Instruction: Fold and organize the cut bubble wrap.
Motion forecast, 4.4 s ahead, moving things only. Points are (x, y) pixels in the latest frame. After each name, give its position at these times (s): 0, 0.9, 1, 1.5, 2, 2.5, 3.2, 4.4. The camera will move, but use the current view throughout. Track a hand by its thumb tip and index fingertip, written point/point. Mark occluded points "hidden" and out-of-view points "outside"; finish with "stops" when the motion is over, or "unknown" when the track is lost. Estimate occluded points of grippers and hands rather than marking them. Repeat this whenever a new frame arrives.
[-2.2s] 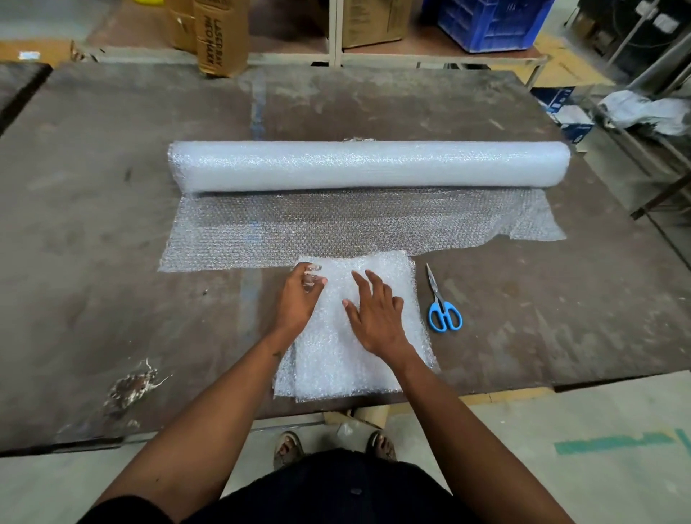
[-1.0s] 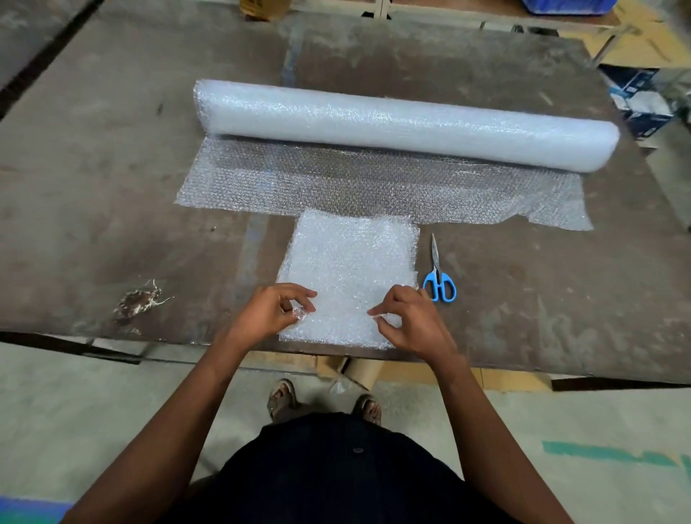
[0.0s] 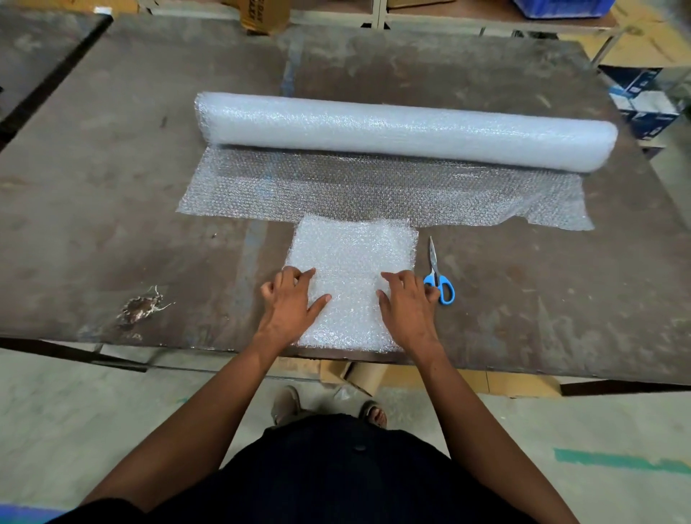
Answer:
cut bubble wrap sheet: (348, 313) (291, 278) (282, 277) (225, 271) (222, 265) stops
left hand: (328, 295)/(312, 273) (246, 243)/(248, 255) (229, 245)/(231, 255) (165, 254)/(141, 244) (204, 267)/(190, 245) (230, 261)/(222, 240) (313, 237)/(304, 221) (310, 235)/(307, 225)
right hand: (381, 291)/(387, 277) (338, 256)/(347, 250) (324, 249)/(334, 239) (242, 256)/(243, 227) (227, 263)/(237, 234) (239, 257)/(254, 232) (324, 268)/(340, 242) (381, 238)/(384, 230)

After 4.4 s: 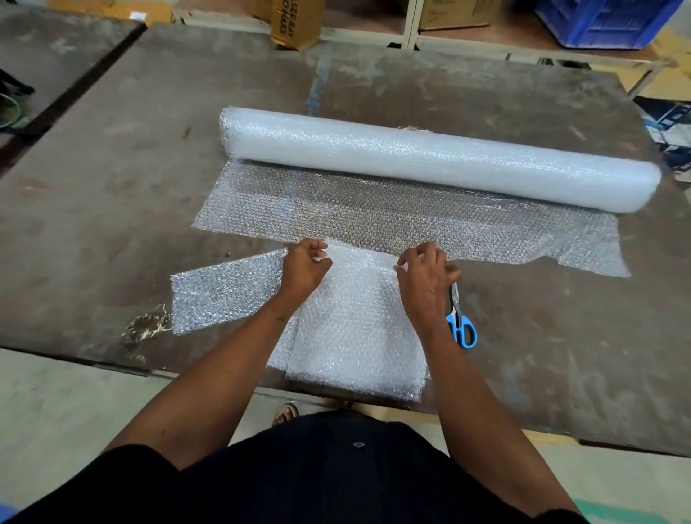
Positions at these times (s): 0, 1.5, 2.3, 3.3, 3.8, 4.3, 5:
cut bubble wrap sheet: (358, 319) (358, 348) (359, 353) (361, 328) (341, 310) (240, 285) (232, 281)
left hand: (327, 262)/(325, 251) (310, 337)/(313, 333) (352, 346)/(341, 307) (323, 298)/(321, 293) (279, 294)/(293, 301) (181, 268)/(182, 288) (217, 284)/(211, 258)
right hand: (402, 272)/(406, 263) (416, 343)/(381, 326) (375, 353)/(380, 318) (398, 300)/(408, 294) (368, 267)/(368, 271) (290, 246)/(293, 263) (229, 279)/(236, 251)

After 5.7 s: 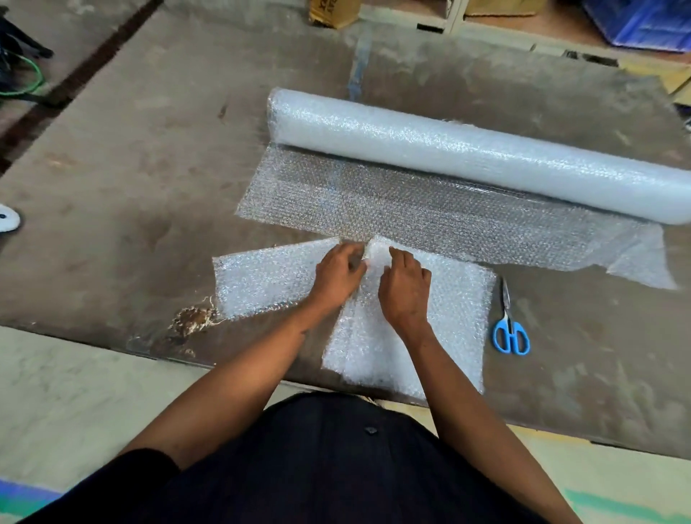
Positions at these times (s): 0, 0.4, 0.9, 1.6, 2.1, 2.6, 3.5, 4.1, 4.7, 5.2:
left hand: (364, 262)/(362, 245) (380, 260)/(369, 252) (377, 254)/(372, 249) (381, 253)/(372, 254) (387, 261)/(378, 244) (470, 274)/(461, 288) (475, 291)/(460, 286) (456, 285)/(454, 288) (460, 293)/(459, 289) (465, 312)/(461, 299)
right hand: (391, 273)/(395, 252) (401, 290)/(412, 265) (410, 292)/(424, 259) (407, 303)/(418, 274) (464, 276)/(479, 266) (458, 293)/(464, 289) (461, 298)/(483, 268) (463, 303)/(468, 289) (473, 289)/(467, 276) (442, 278)/(445, 273)

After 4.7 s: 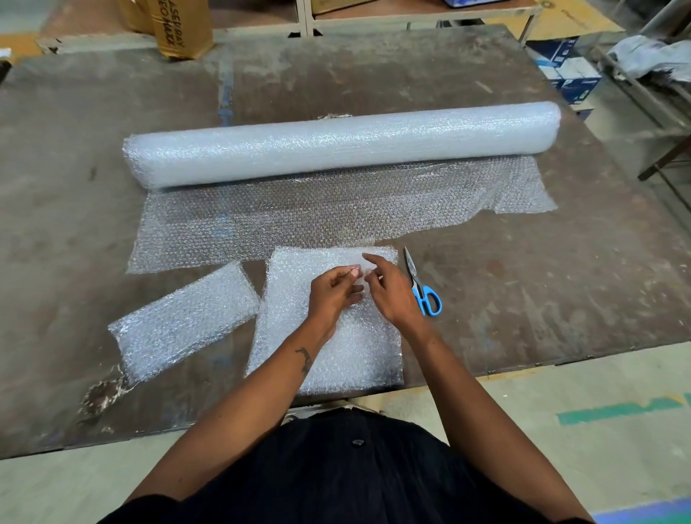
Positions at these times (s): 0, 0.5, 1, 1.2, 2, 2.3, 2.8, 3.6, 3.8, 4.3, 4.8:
cut bubble wrap sheet: (340, 320) (335, 317) (336, 316) (335, 317) (334, 309) (333, 314) (324, 326) (333, 335) (336, 337) stops
left hand: (358, 277)/(359, 273) (366, 293)/(362, 282) (328, 268)/(319, 243) (329, 265)/(314, 252) (325, 259)/(321, 242) (336, 262)/(306, 263) (292, 280)/(284, 273) (331, 313)/(325, 284) (329, 318)/(325, 286) (347, 321)/(350, 295) (355, 336)/(349, 293)
right hand: (370, 269)/(364, 259) (332, 270)/(339, 264) (351, 274)/(329, 264) (354, 276)/(334, 271) (353, 303)/(338, 298) (369, 309)/(346, 296) (340, 313)/(325, 308) (364, 354)/(336, 338) (375, 363)/(346, 339) (404, 315)/(413, 316) (405, 321)/(411, 318)

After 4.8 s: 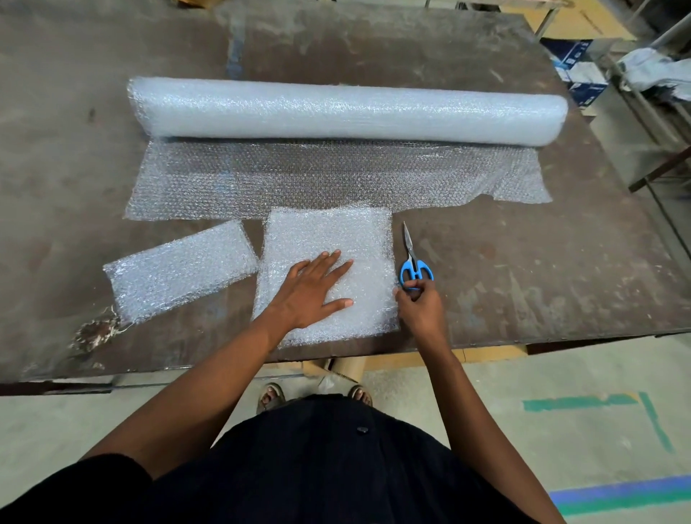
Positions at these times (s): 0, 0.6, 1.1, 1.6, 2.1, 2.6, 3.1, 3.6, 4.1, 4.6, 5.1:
cut bubble wrap sheet: (333, 300) (336, 300) (330, 285) (295, 247) (234, 263) (201, 268) (194, 269) (194, 267) (181, 272) stops
left hand: (350, 300)/(347, 259) (339, 272)/(343, 253) (337, 250)/(330, 264) (281, 262)/(276, 284) (127, 247)/(185, 257) (147, 270)/(132, 277) (164, 267)/(152, 239) (160, 260)/(148, 237) (273, 233)/(266, 222) (295, 234)/(270, 223) (299, 240)/(281, 245)
right hand: (398, 291)/(404, 289) (364, 278)/(368, 262) (355, 277)/(359, 268) (334, 228)/(333, 208) (260, 233)/(270, 230) (227, 223)/(241, 232) (180, 264)/(185, 234) (204, 241)/(227, 218) (300, 257)/(311, 239) (314, 272)/(318, 244) (315, 272)/(319, 244)

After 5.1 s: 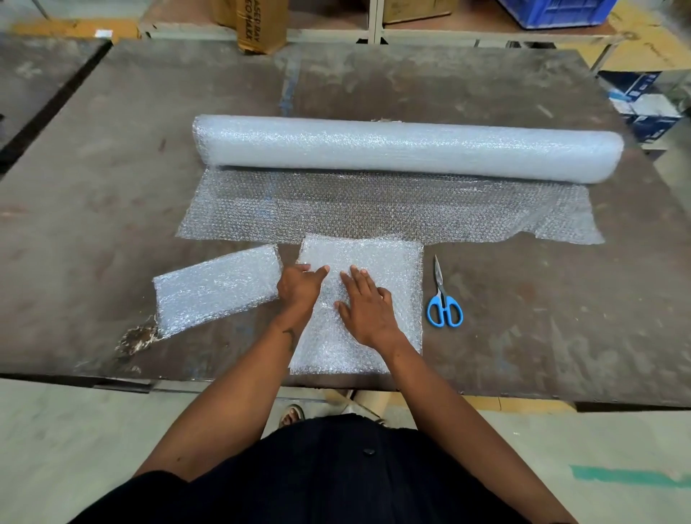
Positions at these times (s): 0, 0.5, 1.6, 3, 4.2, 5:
cut bubble wrap sheet: (354, 307) (354, 305) (348, 329) (342, 337) (352, 338) (355, 339)
left hand: (328, 266)/(311, 270) (343, 269)/(330, 253) (310, 329)/(311, 322) (315, 339)/(310, 345) (313, 360)/(314, 334) (335, 332)/(314, 296)
right hand: (340, 299)/(347, 271) (366, 289)/(370, 256) (383, 329)/(359, 310) (354, 356)/(350, 346) (404, 353)/(387, 339) (384, 312)/(389, 296)

